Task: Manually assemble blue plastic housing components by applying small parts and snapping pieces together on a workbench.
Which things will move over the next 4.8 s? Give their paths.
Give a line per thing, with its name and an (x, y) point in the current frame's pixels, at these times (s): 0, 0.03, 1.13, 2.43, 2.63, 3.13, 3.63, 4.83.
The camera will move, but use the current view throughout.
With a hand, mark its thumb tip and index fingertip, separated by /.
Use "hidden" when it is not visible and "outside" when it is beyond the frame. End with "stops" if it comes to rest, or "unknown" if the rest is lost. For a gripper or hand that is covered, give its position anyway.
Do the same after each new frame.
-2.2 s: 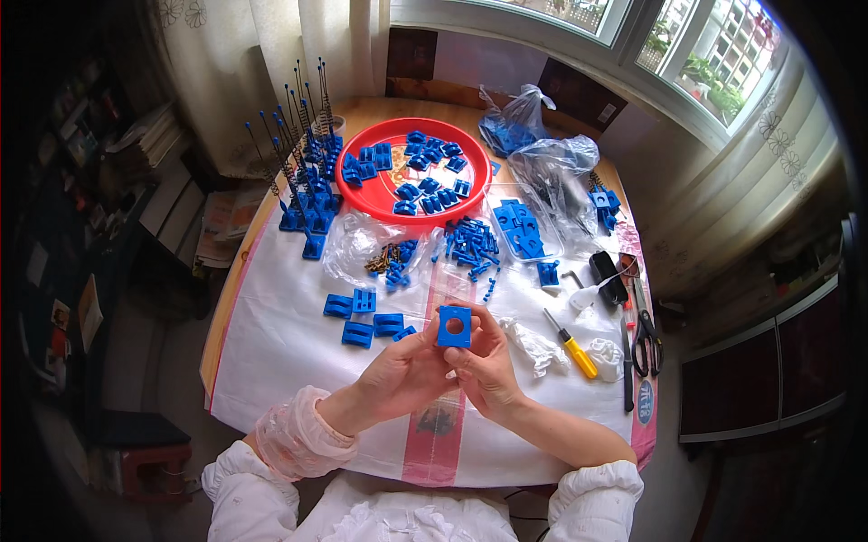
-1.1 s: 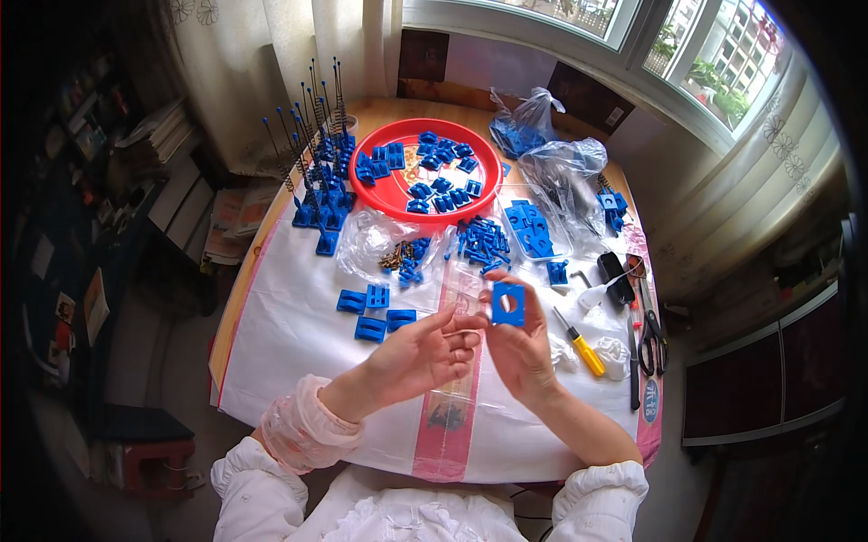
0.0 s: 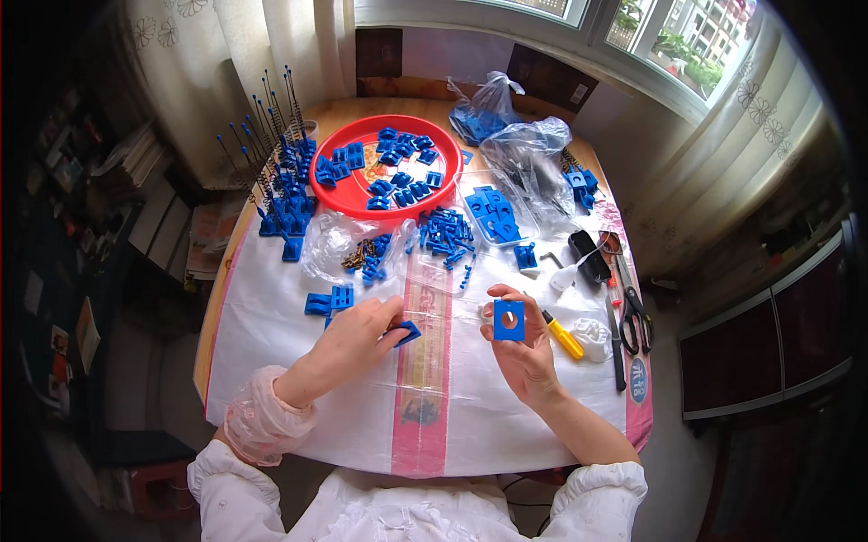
blue plastic plate with round hole: (509, 320) (509, 320) (494, 325) (501, 314) (500, 313) (502, 314) (496, 338) (487, 341)
blue slotted plastic housing: (406, 332) (409, 331) (409, 315) hidden hidden (461, 302) (457, 310) (452, 321)
left hand: (403, 333)/(393, 321) (406, 333)/(395, 322) (445, 324)/(448, 323) (504, 329)/(480, 307) (505, 329)/(482, 309) (498, 334)/(492, 316) (494, 343)/(496, 331) (480, 344)/(487, 342)
right hand: (497, 350)/(505, 298) (497, 351)/(504, 299) (479, 353)/(492, 304) (485, 333)/(511, 300) (485, 332)/(511, 301) (487, 335)/(511, 306) (486, 351)/(509, 319) (479, 360)/(495, 321)

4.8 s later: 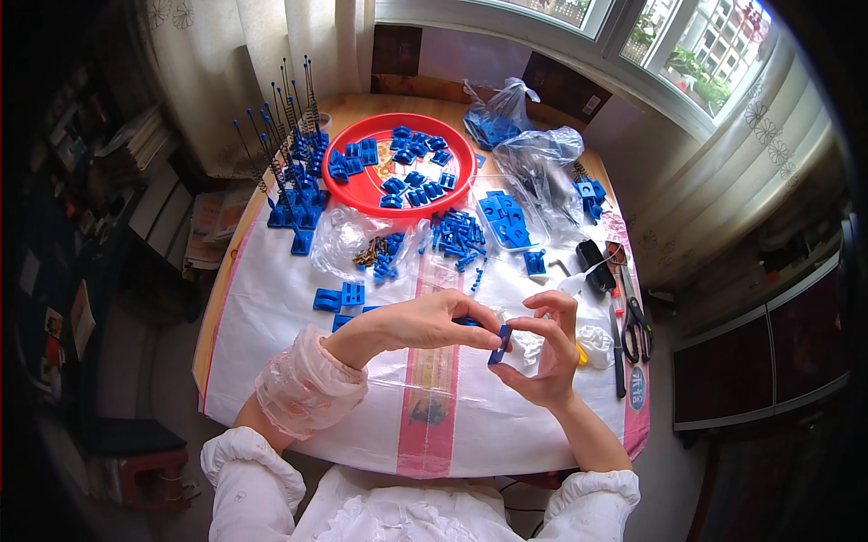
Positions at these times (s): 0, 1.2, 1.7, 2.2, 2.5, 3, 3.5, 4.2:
blue plastic plate with round hole: (500, 344) (514, 308) (499, 308) (466, 333) (456, 331) (449, 336) stops
blue slotted plastic housing: (468, 322) (442, 336) (439, 334) (441, 333) (446, 335) stops
left hand: (495, 347)/(499, 345) (432, 318)/(454, 322) (430, 328)/(454, 323) (426, 325)/(452, 324) (429, 327)/(452, 331) (437, 332)/(459, 329) unknown
right hand: (491, 363)/(511, 324) (507, 334)/(523, 289) (495, 333)/(508, 287) (472, 355)/(472, 312) (465, 354)/(462, 315) (460, 356)/(452, 321) stops

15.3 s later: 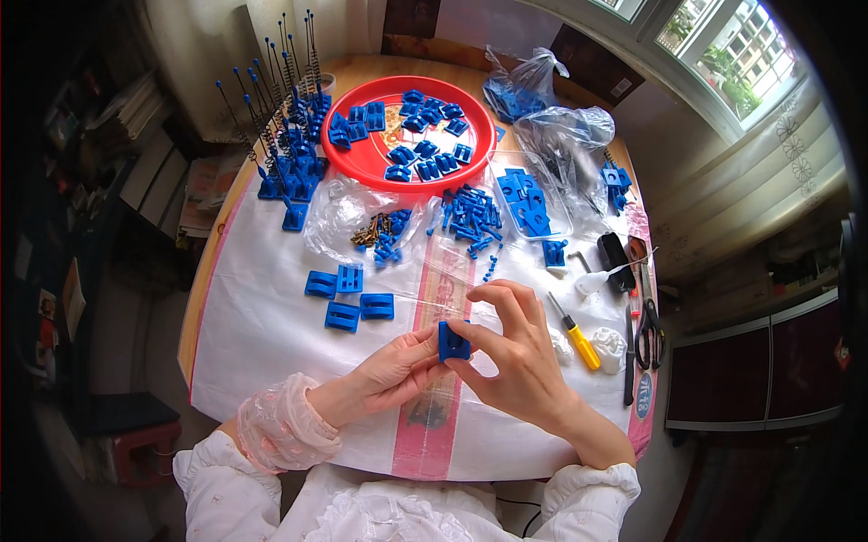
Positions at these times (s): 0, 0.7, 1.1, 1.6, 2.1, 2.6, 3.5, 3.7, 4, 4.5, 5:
right hand: (462, 360)/(458, 326) (460, 362)/(458, 329) (458, 362)/(458, 330) (458, 359)/(458, 329) (456, 360)/(457, 324) (456, 357)/(456, 322) (457, 353)/(463, 321) (456, 353)/(464, 321) (453, 354)/(462, 321) (515, 316)/(519, 292) (475, 340)/(470, 320)

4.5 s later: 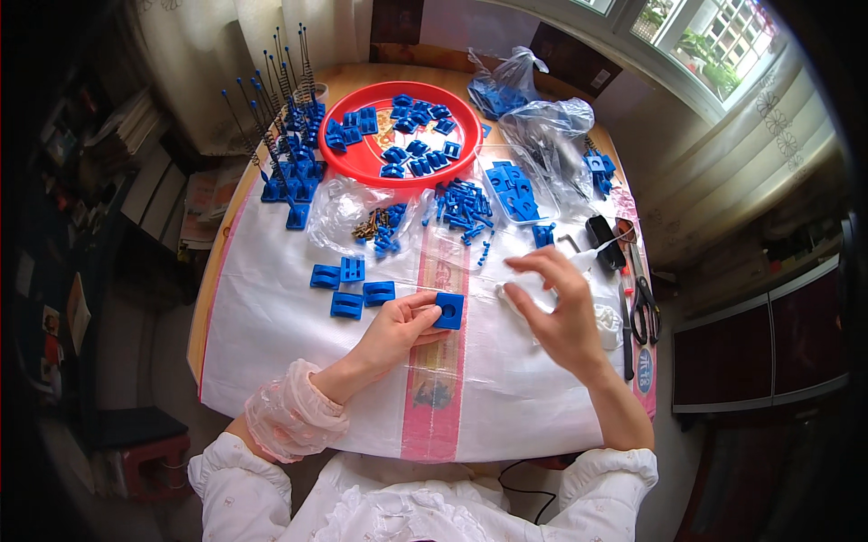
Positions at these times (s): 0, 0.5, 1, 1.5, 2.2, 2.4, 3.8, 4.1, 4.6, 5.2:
blue plastic plate with round hole: (449, 310) (454, 320) (458, 326) (460, 328) (459, 328) (459, 329) (464, 334) (462, 331) stops
blue slotted plastic housing: (449, 312) (454, 321) (458, 327) (460, 330) (459, 330) (459, 330) (463, 336) (462, 333) stops
left hand: (439, 306)/(452, 298) (446, 319)/(460, 306) (448, 327)/(461, 312) (449, 328)/(463, 315) (449, 328)/(462, 315) (450, 328)/(463, 316) (448, 339)/(464, 321) (450, 335)/(464, 317) (449, 334)/(462, 313) (450, 328)/(463, 311)
right hand: (510, 290)/(511, 268) (474, 320)/(468, 303) (471, 328)/(466, 323) (470, 331)/(468, 329) (470, 331)/(469, 331) (471, 331)/(470, 332) (470, 333)/(467, 326) stops

